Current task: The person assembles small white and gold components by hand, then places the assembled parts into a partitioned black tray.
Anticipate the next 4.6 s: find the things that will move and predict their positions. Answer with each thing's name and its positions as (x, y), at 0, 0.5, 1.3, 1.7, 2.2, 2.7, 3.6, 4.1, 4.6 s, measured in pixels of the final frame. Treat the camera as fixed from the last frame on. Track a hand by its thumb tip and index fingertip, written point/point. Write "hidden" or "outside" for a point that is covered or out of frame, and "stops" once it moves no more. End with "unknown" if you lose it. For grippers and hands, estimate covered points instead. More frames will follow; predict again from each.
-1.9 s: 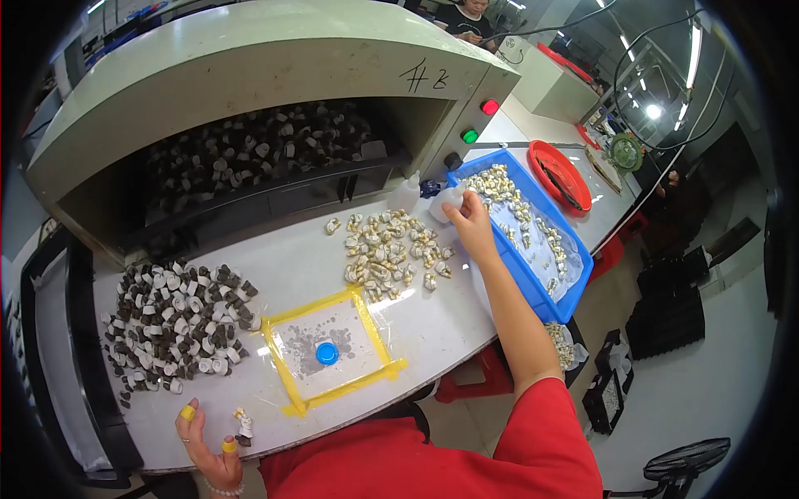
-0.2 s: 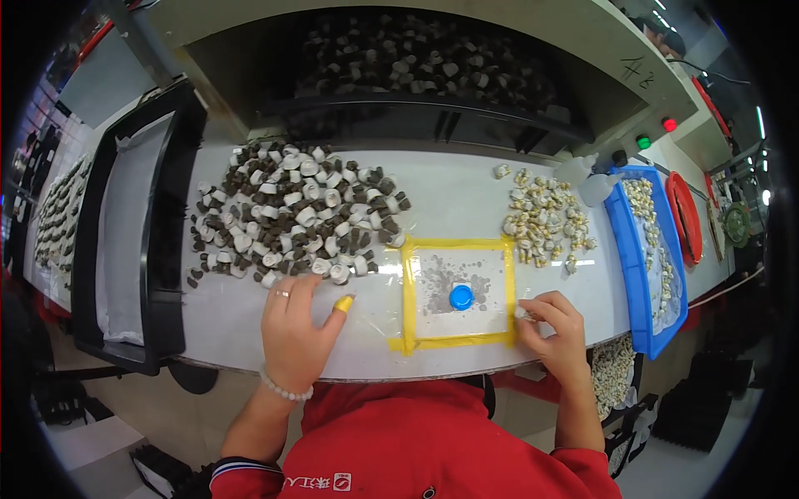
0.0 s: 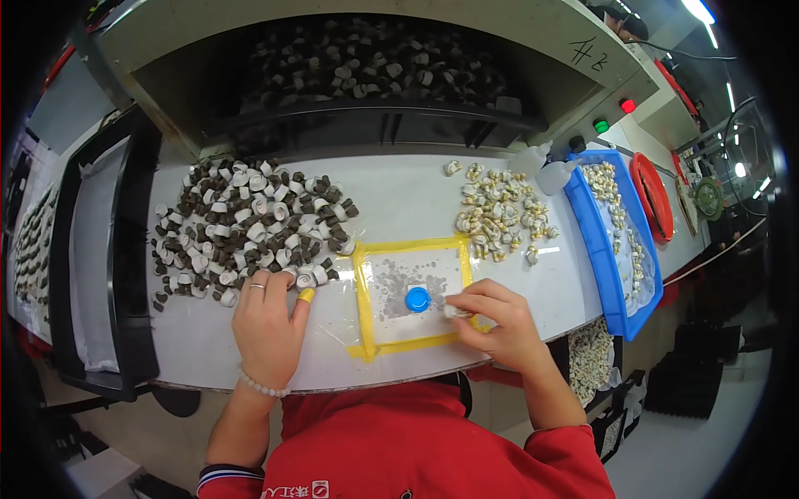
assembled white, gold and brown figurine: (269, 341) (269, 341) (269, 341) (269, 341) (269, 341) (269, 341) (269, 341) (269, 330) (294, 347)
white and gold figurine top: (452, 311) (429, 300) (429, 299) (432, 298) (434, 302) (417, 337) (305, 348) stops
white and brown figurine base: hidden (324, 294) (357, 335) (367, 340) (397, 339) (397, 341) (301, 365) stops
white and gold figurine top: hidden hidden hidden hidden hidden hidden (545, 249) (520, 293) (510, 303)
left hand: (303, 300)/(288, 282) (323, 310)/(315, 284) (359, 343)/(363, 327) (353, 327)/(382, 325) (385, 347)/(391, 321) (388, 350)/(392, 331) (300, 377)/(290, 363) (274, 353)/(260, 329) (302, 374)/(286, 351)
right hand: (462, 319)/(455, 298) (438, 310)/(433, 298) (441, 306)/(430, 292) (443, 307)/(431, 290) (443, 313)/(433, 293) (426, 347)/(414, 326) (539, 259)/(545, 247) (521, 299)/(527, 281) (512, 312)/(513, 295)

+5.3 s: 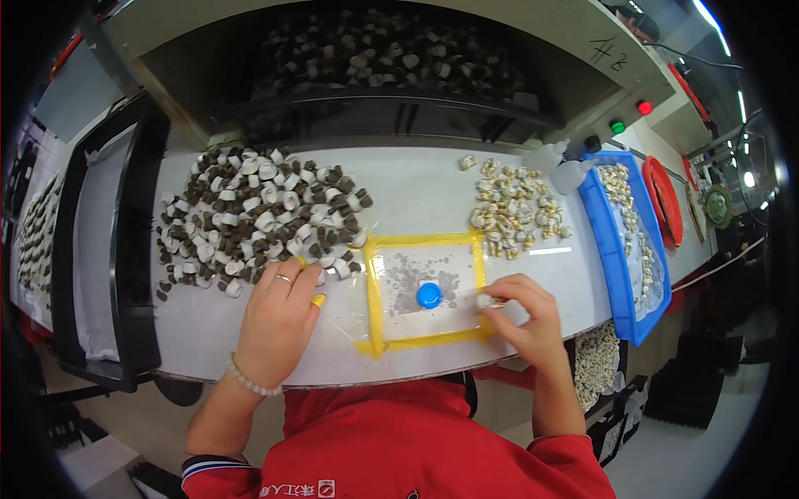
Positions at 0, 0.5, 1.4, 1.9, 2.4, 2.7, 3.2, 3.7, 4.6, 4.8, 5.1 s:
white and gold figurine top: (488, 301) (439, 295) (426, 330) (418, 337) (248, 310) (273, 321) stops
white and brown figurine base: hidden (340, 297) (402, 338) (403, 344) (240, 328) (265, 338) stops
white and gold figurine top: hidden hidden hidden hidden hidden (519, 247) (512, 279) (445, 300) (440, 310) (433, 326) (422, 339)
left hand: (312, 301)/(315, 272) (337, 312)/(335, 281) (401, 355)/(403, 323) (400, 359)/(405, 333) (241, 340)/(232, 320) (258, 351)/(256, 328) (330, 317)/(330, 283) (347, 312)/(353, 297) (389, 360)/(390, 323) (391, 360)/(390, 328) (392, 358)/(394, 329)
right hand: (489, 311)/(488, 293) (448, 305)/(439, 290) (435, 342)/(425, 319) (424, 351)/(413, 326) (523, 260)/(529, 242) (527, 261)/(526, 242) (515, 287)/(517, 271) (454, 312)/(449, 293) (445, 322)/(438, 300) (440, 337)/(431, 314) (429, 349)/(419, 327)

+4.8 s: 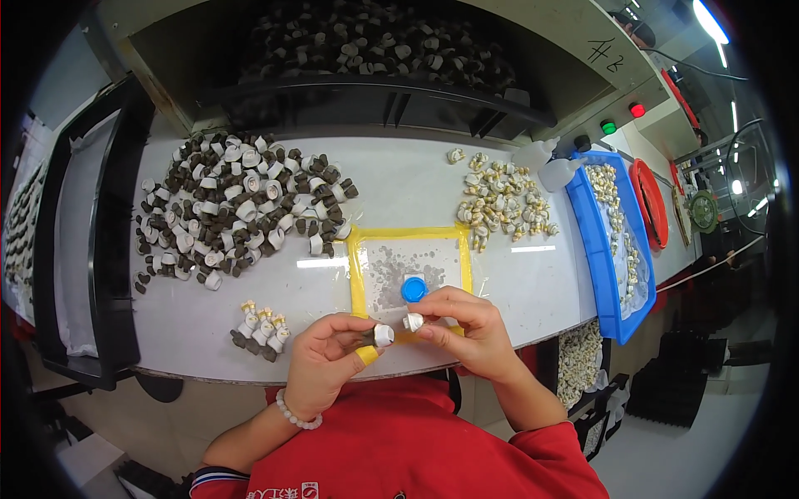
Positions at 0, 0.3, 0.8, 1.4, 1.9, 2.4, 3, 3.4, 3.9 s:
white and gold figurine top: (415, 322) (403, 335) (403, 343) (393, 348) (231, 315) (236, 311) stops
white and brown figurine base: (381, 334) (382, 338) (389, 348) (373, 351) (225, 331) (232, 328) stops
white and gold figurine top: hidden hidden hidden hidden (488, 239) (484, 235) (479, 263) (421, 289) (426, 290)
white and brown figurine base: hidden hidden hidden hidden hidden hidden (209, 290) (195, 294) (312, 346)
left hand: (372, 356)/(370, 323) (373, 355)/(374, 325) (378, 359)/(382, 339) (356, 367)/(364, 342) (230, 343)/(222, 324) (229, 343)/(229, 318) (201, 308)/(205, 281) (196, 309)/(193, 287) (321, 364)/(309, 328)
right hand: (422, 333)/(413, 309) (411, 345)/(400, 322) (409, 354)/(398, 332) (417, 342)/(407, 321) (491, 244)/(497, 232) (485, 246)/(491, 234) (487, 273)/(490, 256) (431, 300)/(424, 284) (432, 303)/(426, 283)

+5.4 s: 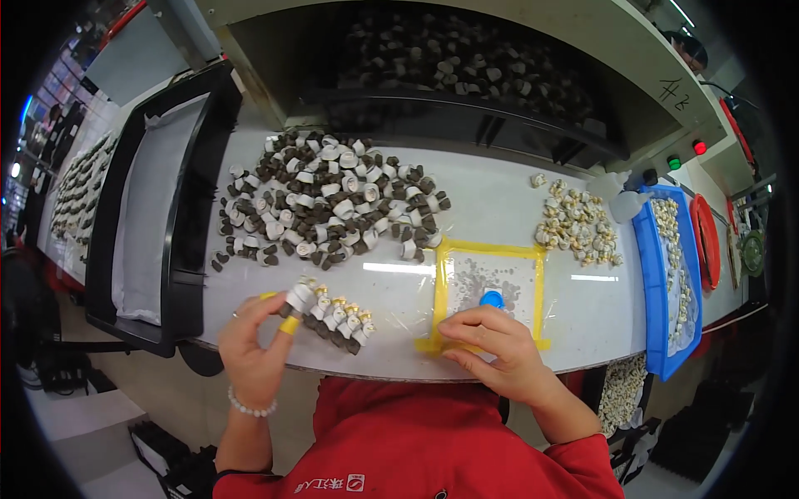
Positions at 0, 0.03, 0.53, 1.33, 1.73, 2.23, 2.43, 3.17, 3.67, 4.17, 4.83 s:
left hand: (303, 328)/(300, 302) (289, 323)/(285, 298) (292, 331)/(295, 303) (361, 344)/(330, 306) (352, 339)/(324, 307) (352, 338)/(323, 299) (353, 337)/(324, 297) (188, 128)/(167, 130) (233, 114)/(218, 113) (235, 113)/(225, 106) (227, 162)/(207, 154)
right hand: (450, 355)/(441, 329) (445, 357)/(436, 332) (391, 349)/(372, 329) (478, 345)/(474, 318) (552, 340)/(557, 314) (549, 337)/(553, 314) (552, 335)/(554, 313) (551, 329)/(553, 309) (555, 331)/(554, 311) (556, 332)/(554, 314) (556, 325)/(554, 311)

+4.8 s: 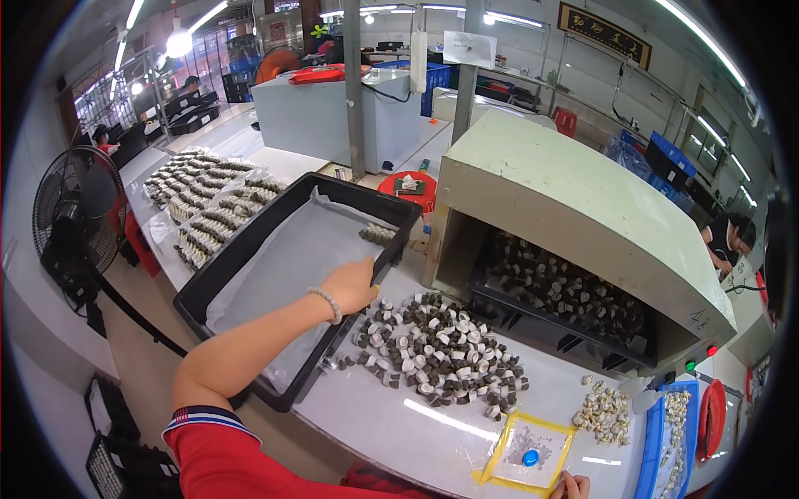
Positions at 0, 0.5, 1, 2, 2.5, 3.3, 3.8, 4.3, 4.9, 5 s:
white and gold figurine top: hidden hidden hidden hidden (585, 422) (557, 460) (534, 455) (536, 457) (520, 471) (516, 472)
white and brown figurine base: hidden hidden hidden hidden hidden (370, 389) (480, 467) (499, 468) stops
black tray with white liner: (300, 284) (274, 298) stops
pile of white and brown figurine bases: (434, 352) (434, 352) (439, 348) (445, 364) (454, 369) stops
left hand: (382, 287)/(365, 269) (334, 316)/(325, 300) (379, 363)/(367, 330) (408, 344)/(400, 316) (351, 403)/(360, 370) (367, 401)/(371, 380) (472, 467)/(482, 454) (487, 474)/(492, 460) stops
right hand: (565, 482)/(568, 471) (562, 483)/(563, 474) (557, 485)/(560, 475) (579, 459)/(584, 451) (581, 432)/(583, 423) (550, 471)/(556, 460) (528, 464)/(533, 453) (530, 467)/(535, 455) (514, 481)/(517, 465) (513, 481)/(516, 466)

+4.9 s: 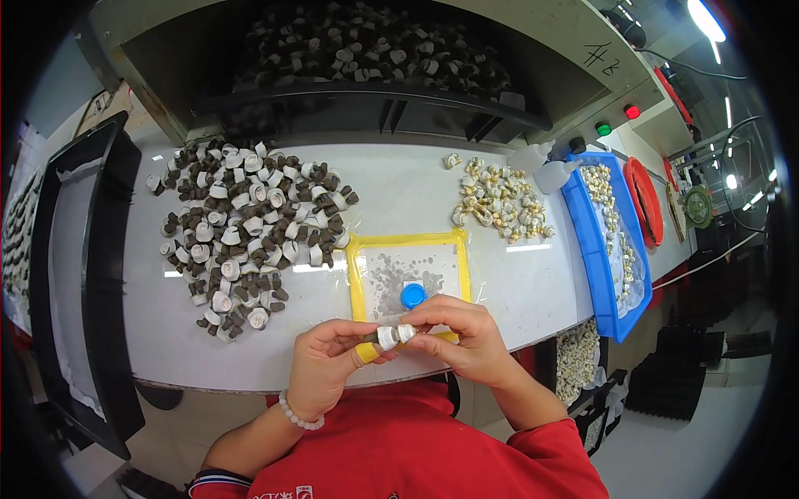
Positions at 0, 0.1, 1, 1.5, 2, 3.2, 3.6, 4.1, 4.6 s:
white and gold figurine top: (407, 332) (403, 335) (311, 325) stops
white and brown figurine base: (385, 337) (384, 339) (300, 348) (298, 342) stops
white and gold figurine top: hidden hidden (459, 212) (473, 278) (463, 294) (418, 293) (428, 300) (412, 334) (400, 347)
white and brown figurine base: hidden hidden hidden (240, 317) (337, 359) (364, 354) (367, 347) (384, 343) (383, 353)
left hand: (372, 349)/(375, 327) (372, 349)/(376, 329) (287, 355)/(270, 334) (250, 324)/(237, 309) (347, 370)/(330, 342) (359, 376)/(364, 334) (367, 366)/(368, 328) (376, 360)/(383, 326) (373, 370)/(383, 340)
right hand: (412, 343)/(403, 320) (410, 345)/(401, 323) (467, 227)/(461, 212) (466, 292)/(467, 261) (454, 305)/(471, 286) (428, 306)/(421, 291) (432, 313)/(426, 292) (419, 343)/(409, 320) (412, 353)/(399, 334)

